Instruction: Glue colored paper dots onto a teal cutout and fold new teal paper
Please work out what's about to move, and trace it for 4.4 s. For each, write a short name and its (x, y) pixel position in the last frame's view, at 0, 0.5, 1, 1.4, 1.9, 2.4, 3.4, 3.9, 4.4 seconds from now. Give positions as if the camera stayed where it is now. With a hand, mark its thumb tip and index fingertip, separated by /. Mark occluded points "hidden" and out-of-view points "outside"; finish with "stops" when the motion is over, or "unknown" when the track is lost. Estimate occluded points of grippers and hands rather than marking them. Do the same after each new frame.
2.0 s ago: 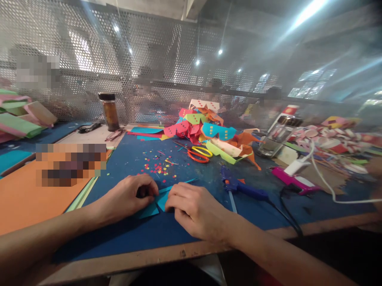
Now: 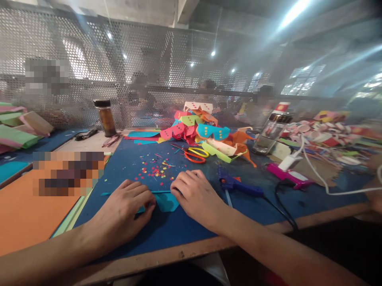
left hand: (152, 202)/(152, 210) (148, 204)/(151, 211) stops
right hand: (173, 188)/(175, 193) (163, 190)/(161, 193) (161, 196)/(157, 200) (157, 202)/(157, 200) (158, 202)/(156, 200) (157, 203)/(155, 200) (160, 203)/(155, 200) (158, 204)/(152, 199) (158, 206)/(152, 199)

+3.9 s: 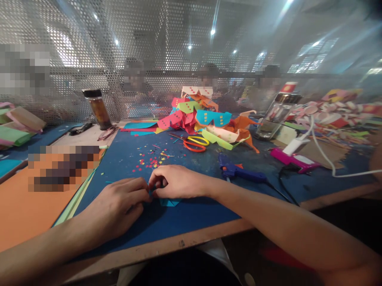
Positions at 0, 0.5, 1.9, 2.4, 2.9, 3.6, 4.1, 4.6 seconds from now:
left hand: (141, 197)/(150, 205) (142, 198)/(150, 207) (143, 213)/(149, 219) (141, 211)/(148, 215) (142, 210)/(150, 215) (137, 193)/(144, 203) (137, 189)/(144, 199) (136, 180)/(145, 182)
right hand: (155, 195)/(150, 190) (155, 197)/(150, 190) (156, 194)/(151, 190) (158, 187)/(151, 187) (159, 191)/(151, 189) (149, 201)/(150, 189) (147, 203)/(151, 188) (150, 196)/(152, 188)

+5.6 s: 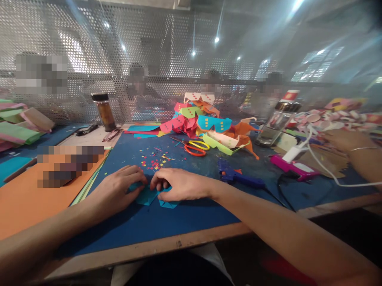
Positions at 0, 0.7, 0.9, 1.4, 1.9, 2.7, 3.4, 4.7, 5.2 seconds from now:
folded teal paper: (153, 195) (153, 195) (154, 195) (157, 195) (157, 192) (161, 164) (157, 195) (153, 200) (158, 199)
left hand: (142, 183)/(146, 187) (142, 183)/(146, 187) (142, 184)/(147, 188) (143, 183)/(147, 187) (143, 184)/(145, 187) (157, 164)/(153, 167) (163, 174)/(154, 183) (153, 172)/(147, 182) (153, 171)/(150, 179)
right hand: (162, 198)/(153, 191) (158, 198)/(152, 191) (160, 193)/(153, 191) (167, 192)/(171, 189) (167, 189)/(168, 185) (174, 133)/(178, 140) (156, 158)/(161, 163) (155, 171)/(154, 171) (158, 170)/(150, 172)

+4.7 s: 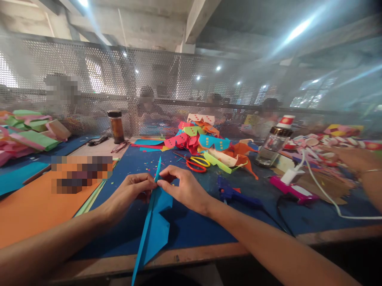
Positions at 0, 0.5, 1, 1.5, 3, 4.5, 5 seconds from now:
folded teal paper: (155, 210) (160, 209) (160, 207) (162, 208) (164, 205) (164, 200) (165, 200)
left hand: (157, 183)/(151, 193) (157, 182)/(154, 189) (159, 184)/(155, 190) (164, 190)/(158, 195) (167, 205)/(159, 202) (164, 199)/(156, 200) (167, 202)/(159, 200)
right hand: (159, 183)/(158, 183) (161, 182)/(154, 183) (162, 177)/(156, 182) (159, 178)/(163, 182) (160, 175)/(165, 183) (163, 170)/(174, 187) (161, 173)/(160, 183)

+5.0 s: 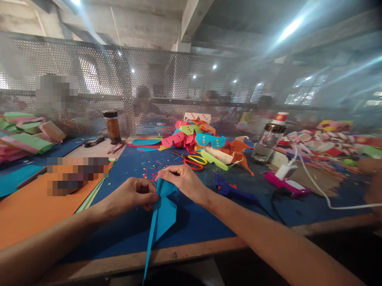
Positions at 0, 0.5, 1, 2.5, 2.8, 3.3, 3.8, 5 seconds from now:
folded teal paper: (162, 199) (162, 198) (161, 194) (150, 167) (150, 165) (150, 163) stops
left hand: (164, 200)/(156, 199) (163, 199)/(155, 199) (161, 194)/(153, 198) (147, 166)/(142, 175) (149, 166)/(143, 176) (151, 168)/(146, 175) (152, 171)/(148, 178) (149, 167)/(145, 174)
right hand: (158, 172)/(157, 182) (159, 169)/(160, 183) (163, 163)/(171, 180) (155, 190)/(150, 187) (153, 190)/(153, 188) (152, 186)/(157, 183) (154, 183)/(161, 182) (151, 181)/(157, 187)

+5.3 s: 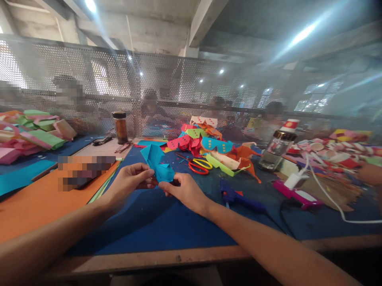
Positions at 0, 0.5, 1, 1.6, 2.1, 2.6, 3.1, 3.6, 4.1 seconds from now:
right hand: (158, 183)/(165, 191) (157, 184)/(166, 192) (156, 187)/(161, 194) (156, 183)/(160, 194) (160, 178)/(155, 196) (157, 187)/(158, 200) (157, 190)/(157, 201) stops

